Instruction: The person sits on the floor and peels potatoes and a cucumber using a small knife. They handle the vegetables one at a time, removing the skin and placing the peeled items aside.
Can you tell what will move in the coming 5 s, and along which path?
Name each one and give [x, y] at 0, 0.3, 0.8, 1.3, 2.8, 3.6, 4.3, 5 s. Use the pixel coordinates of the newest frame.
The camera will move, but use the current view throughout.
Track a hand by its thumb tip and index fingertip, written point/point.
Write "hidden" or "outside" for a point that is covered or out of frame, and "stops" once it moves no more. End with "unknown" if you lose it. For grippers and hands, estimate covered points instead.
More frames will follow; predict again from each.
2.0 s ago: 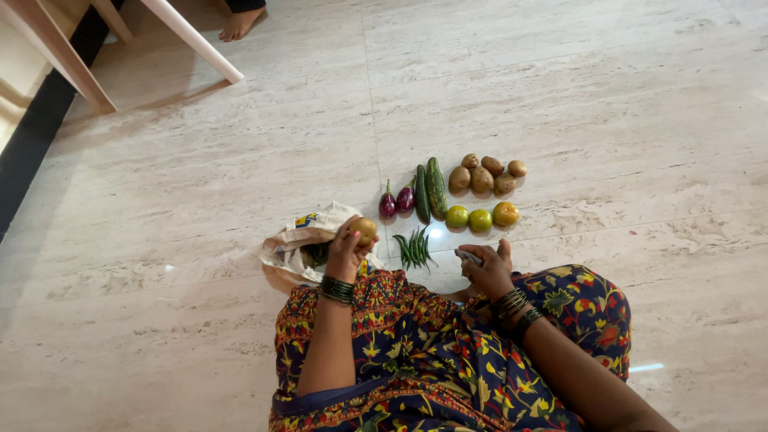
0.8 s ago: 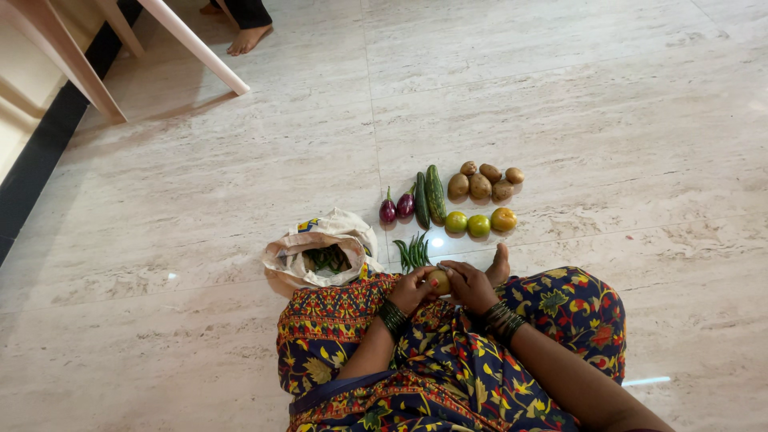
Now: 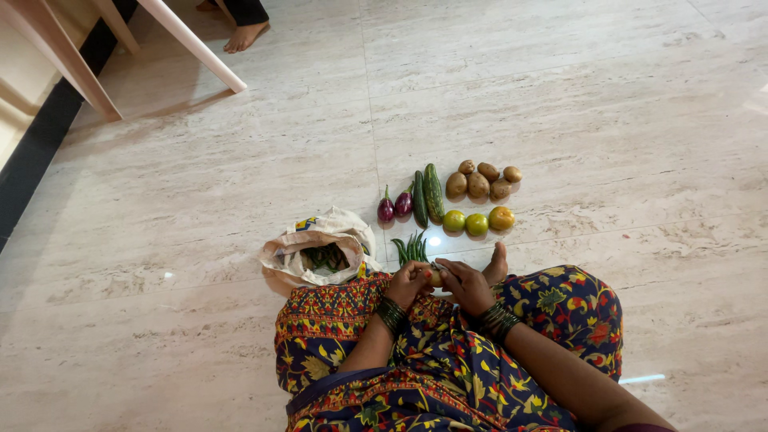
cream cloth bag: [318, 251] [318, 251] [318, 251] [318, 251] [318, 251] [323, 244] [321, 223] [316, 238]
left hand: [428, 271]/[429, 268] [437, 282]/[433, 263] [423, 264]/[431, 271] [437, 284]/[434, 265] [438, 277]/[433, 260] [314, 254]/[306, 244] [304, 220]/[296, 198] [350, 243]/[334, 214]

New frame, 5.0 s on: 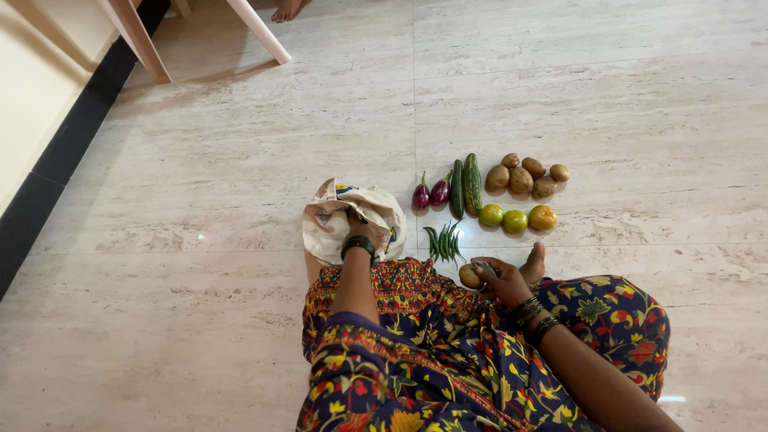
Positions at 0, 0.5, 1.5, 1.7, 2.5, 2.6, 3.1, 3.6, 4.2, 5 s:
cream cloth bag: [352, 223] [380, 219] [365, 213] [366, 214] [367, 223] stops
left hand: [383, 231]/[369, 200] [421, 226]/[416, 197] [376, 181]/[343, 149] [370, 195]/[353, 187] [456, 182]/[450, 169] [457, 173]/[450, 152] [542, 192]/[547, 145] [469, 247]/[461, 237] [458, 258]/[466, 265] [461, 266]/[465, 273]

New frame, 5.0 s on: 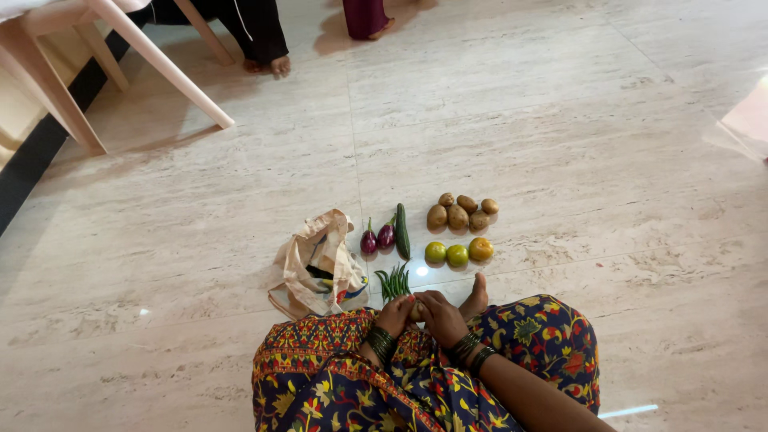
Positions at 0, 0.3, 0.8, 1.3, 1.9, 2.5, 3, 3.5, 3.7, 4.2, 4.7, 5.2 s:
round brown potato: [416, 310] [417, 309] [414, 306] [415, 300] [419, 308] [416, 305] [417, 302] [420, 309] [419, 306] [415, 301] [420, 306] [405, 297]
small grey knife: hidden hidden hidden [429, 295] hidden hidden hidden hidden hidden hidden [430, 295] [442, 284]
left hand: [412, 295]/[417, 302] [418, 302]/[416, 300] [401, 288]/[416, 303] [409, 293]/[414, 296] [419, 297]/[419, 298] [408, 292]/[421, 303] [405, 291]/[420, 302] [418, 303]/[420, 302] [421, 307]/[419, 298] [405, 290]/[420, 303] [414, 299]/[417, 303] [407, 296]/[405, 287]
right hand: [422, 307]/[417, 293] [425, 298]/[419, 295] [418, 307]/[416, 288] [428, 297]/[422, 288] [426, 295]/[418, 294] [425, 300]/[417, 290] [426, 301]/[419, 288] [426, 299]/[420, 294] [431, 295]/[422, 292] [424, 296]/[419, 286] [426, 295]/[421, 292] [448, 270]/[440, 266]

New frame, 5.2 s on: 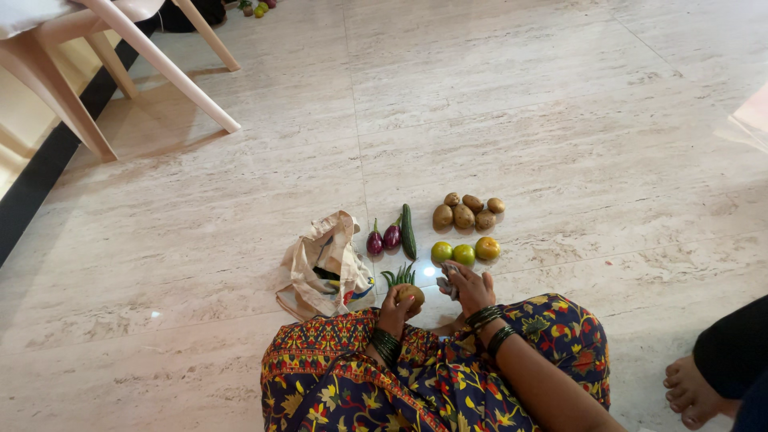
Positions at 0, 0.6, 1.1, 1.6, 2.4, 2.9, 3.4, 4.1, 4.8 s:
left hand: [412, 296]/[410, 287] [405, 289]/[417, 296] [421, 295]/[416, 291] [409, 289]/[425, 298] [411, 288]/[425, 303] [412, 289]/[423, 295] stops
right hand: [453, 269]/[445, 265] [420, 306]/[414, 290] [429, 295]/[423, 287] stops

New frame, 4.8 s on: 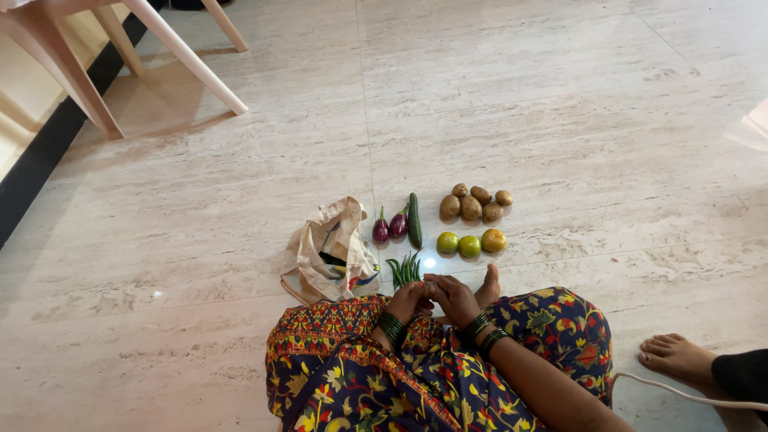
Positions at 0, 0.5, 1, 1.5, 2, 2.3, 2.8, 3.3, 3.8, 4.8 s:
round brown potato: [430, 290] [428, 284] [428, 289] [426, 286] [428, 283] [428, 282] [429, 277] [431, 282] [429, 279] [495, 217]
small grey knife: hidden hidden hidden hidden hidden hidden [441, 270] [445, 274] [441, 274] [505, 216]
left hand: [421, 279]/[430, 288] [429, 285]/[426, 276] [427, 287]/[429, 282] [417, 276]/[430, 287] [426, 281]/[431, 277] [424, 279]/[428, 277] [419, 272]/[426, 273] [434, 291]/[429, 268] [427, 278]/[427, 273] [353, 237]/[348, 243]
right hand: [433, 288]/[427, 274] [438, 280]/[433, 272] [440, 282]/[434, 275] [435, 281]/[430, 271] [440, 275]/[434, 268] [436, 278]/[432, 265] [441, 273]/[437, 263] [444, 271]/[436, 270] [439, 275]/[436, 267] [492, 213]/[498, 207]

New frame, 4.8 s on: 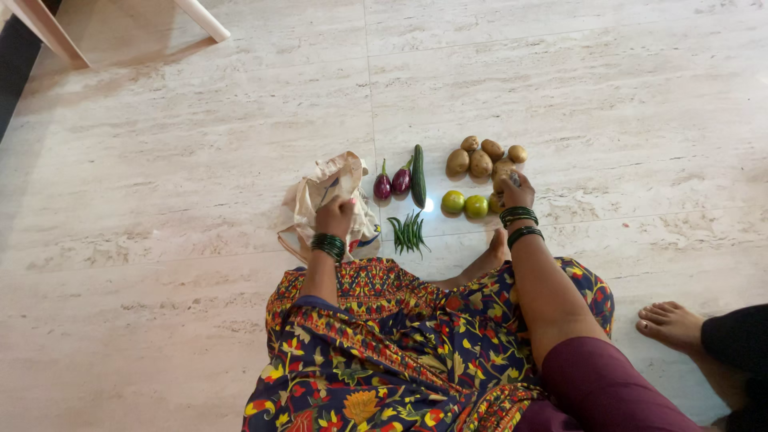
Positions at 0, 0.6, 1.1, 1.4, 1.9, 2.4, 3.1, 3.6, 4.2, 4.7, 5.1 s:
round brown potato: [503, 182] [510, 181] [514, 177] [518, 173] [520, 180] stops
small grey knife: [514, 179] [517, 183] [516, 179] [509, 178] [478, 193] [424, 237] [412, 238] stops
green chili: hidden hidden hidden hidden [381, 219] [407, 231] [402, 230] [408, 232] [400, 227] stops
left hand: [352, 200]/[347, 204] [341, 221]/[336, 218] [337, 220]/[335, 222] [335, 219]/[334, 222] [370, 223]/[373, 214] [413, 235]/[413, 231] [395, 223]/[399, 223] [407, 228]/[412, 226] [388, 219]/[392, 217] [404, 224]/[409, 223] [384, 218]/[389, 216]
right hand: [500, 175]/[507, 168] [510, 187]/[516, 167] [508, 182]/[512, 167] [503, 180]/[506, 167] [476, 192]/[478, 186] [421, 238]/[418, 228] [421, 246]/[412, 236] stops

